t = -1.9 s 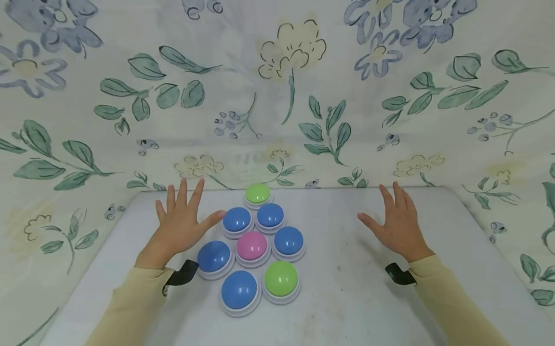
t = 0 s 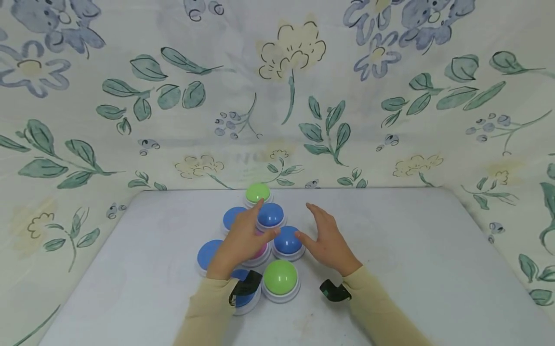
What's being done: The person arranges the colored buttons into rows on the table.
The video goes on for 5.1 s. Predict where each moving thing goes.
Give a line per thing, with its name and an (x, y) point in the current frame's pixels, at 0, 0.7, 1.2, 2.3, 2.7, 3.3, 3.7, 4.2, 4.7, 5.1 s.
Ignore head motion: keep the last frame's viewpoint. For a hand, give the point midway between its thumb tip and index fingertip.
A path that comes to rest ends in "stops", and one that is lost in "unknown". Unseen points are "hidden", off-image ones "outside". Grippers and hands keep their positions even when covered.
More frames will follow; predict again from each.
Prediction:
blue dome button: (289, 242) (289, 242) (289, 241) (290, 238) (293, 234) (309, 224) (322, 219) (339, 216) (354, 211) (366, 209)
left hand: (257, 213) (265, 234) (268, 239) (269, 236) (272, 232) (289, 221) (301, 217) (318, 213) (333, 209) (345, 207)
right hand: (287, 218) (279, 231) (278, 239) (279, 236) (283, 232) (298, 223) (310, 219) (326, 215) (342, 211) (354, 209)

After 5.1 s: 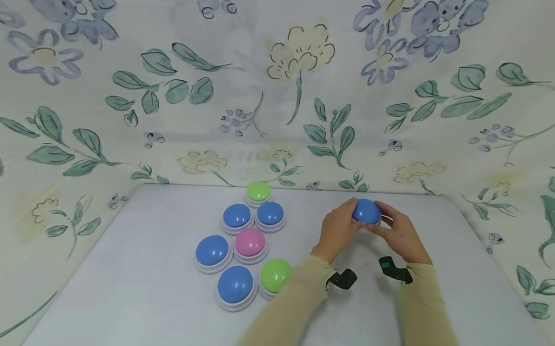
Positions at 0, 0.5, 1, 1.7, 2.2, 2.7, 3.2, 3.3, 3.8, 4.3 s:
blue dome button: (367, 212) (381, 214) (385, 214) (378, 216) stops
left hand: (346, 210) (362, 211) (365, 211) (358, 213) (357, 213) (352, 209) (338, 197) (335, 195) (312, 190) (283, 187)
right hand: (355, 212) (370, 213) (374, 214) (370, 216) (370, 216) (373, 215) (372, 208) (369, 206) (345, 204) (319, 208)

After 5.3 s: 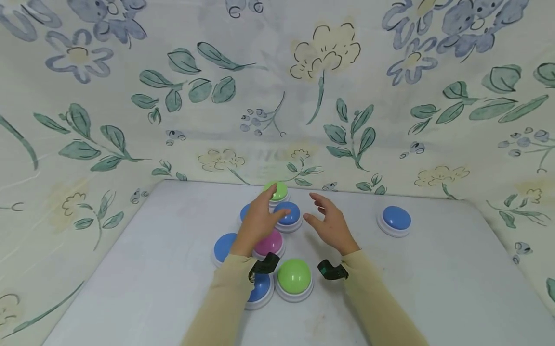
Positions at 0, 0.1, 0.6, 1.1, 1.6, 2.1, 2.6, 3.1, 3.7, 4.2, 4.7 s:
blue dome button: (287, 215) (287, 215) (287, 215) (287, 214) (288, 214) (288, 214) (289, 212) (295, 212) (306, 213) (319, 213) (334, 212)
left hand: (269, 196) (270, 198) (271, 203) (270, 209) (269, 211) (270, 211) (272, 209) (277, 208) (289, 210) (301, 209) (315, 208)
right hand: (293, 203) (291, 203) (281, 205) (277, 210) (276, 212) (275, 212) (277, 210) (283, 209) (294, 211) (306, 211) (319, 209)

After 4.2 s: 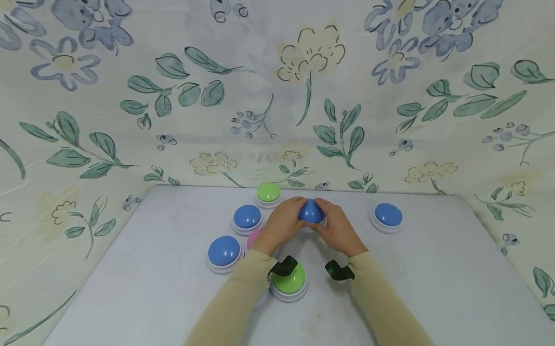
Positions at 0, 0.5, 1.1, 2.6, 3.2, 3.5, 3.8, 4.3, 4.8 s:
blue dome button: (311, 212) (326, 211) (340, 209) (356, 212) stops
left hand: (293, 209) (307, 208) (320, 206) (337, 209) stops
right hand: (298, 211) (312, 209) (325, 207) (344, 210) (345, 212) (346, 212) (345, 212) (345, 211) (341, 208)

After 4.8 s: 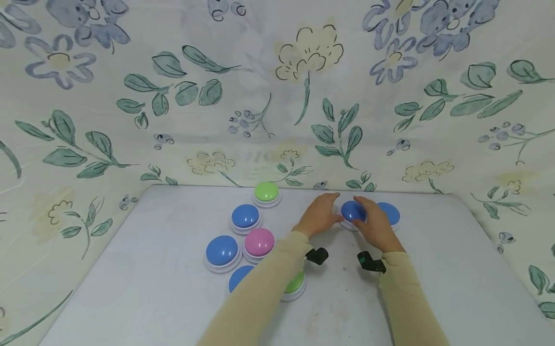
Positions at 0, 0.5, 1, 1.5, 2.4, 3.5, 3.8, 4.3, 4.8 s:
left hand: (325, 204) (308, 196) (286, 191) (271, 189) (251, 190) (251, 189) (251, 190) (251, 188) (255, 187)
right hand: (339, 208) (322, 207) (301, 204) (284, 196) (265, 190) (258, 191) (257, 190) (258, 189) (261, 188)

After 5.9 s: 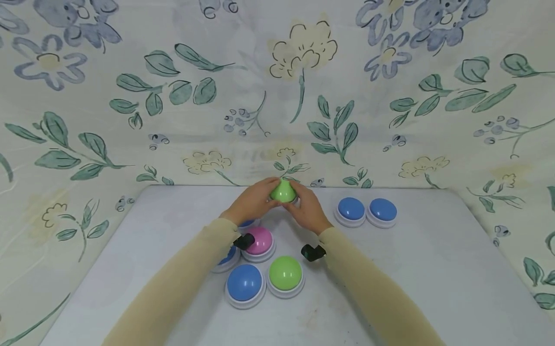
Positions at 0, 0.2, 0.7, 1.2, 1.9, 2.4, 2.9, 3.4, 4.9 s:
green dome button: (284, 192) (286, 193) (295, 198) (303, 202) (310, 206) (314, 208) stops
left hand: (267, 190) (270, 191) (279, 195) (286, 198) (293, 203) (296, 205) (300, 208) (303, 208) (287, 198)
right hand: (272, 191) (275, 192) (284, 196) (291, 200) (298, 204) (301, 206) (304, 207) (307, 207) (299, 202)

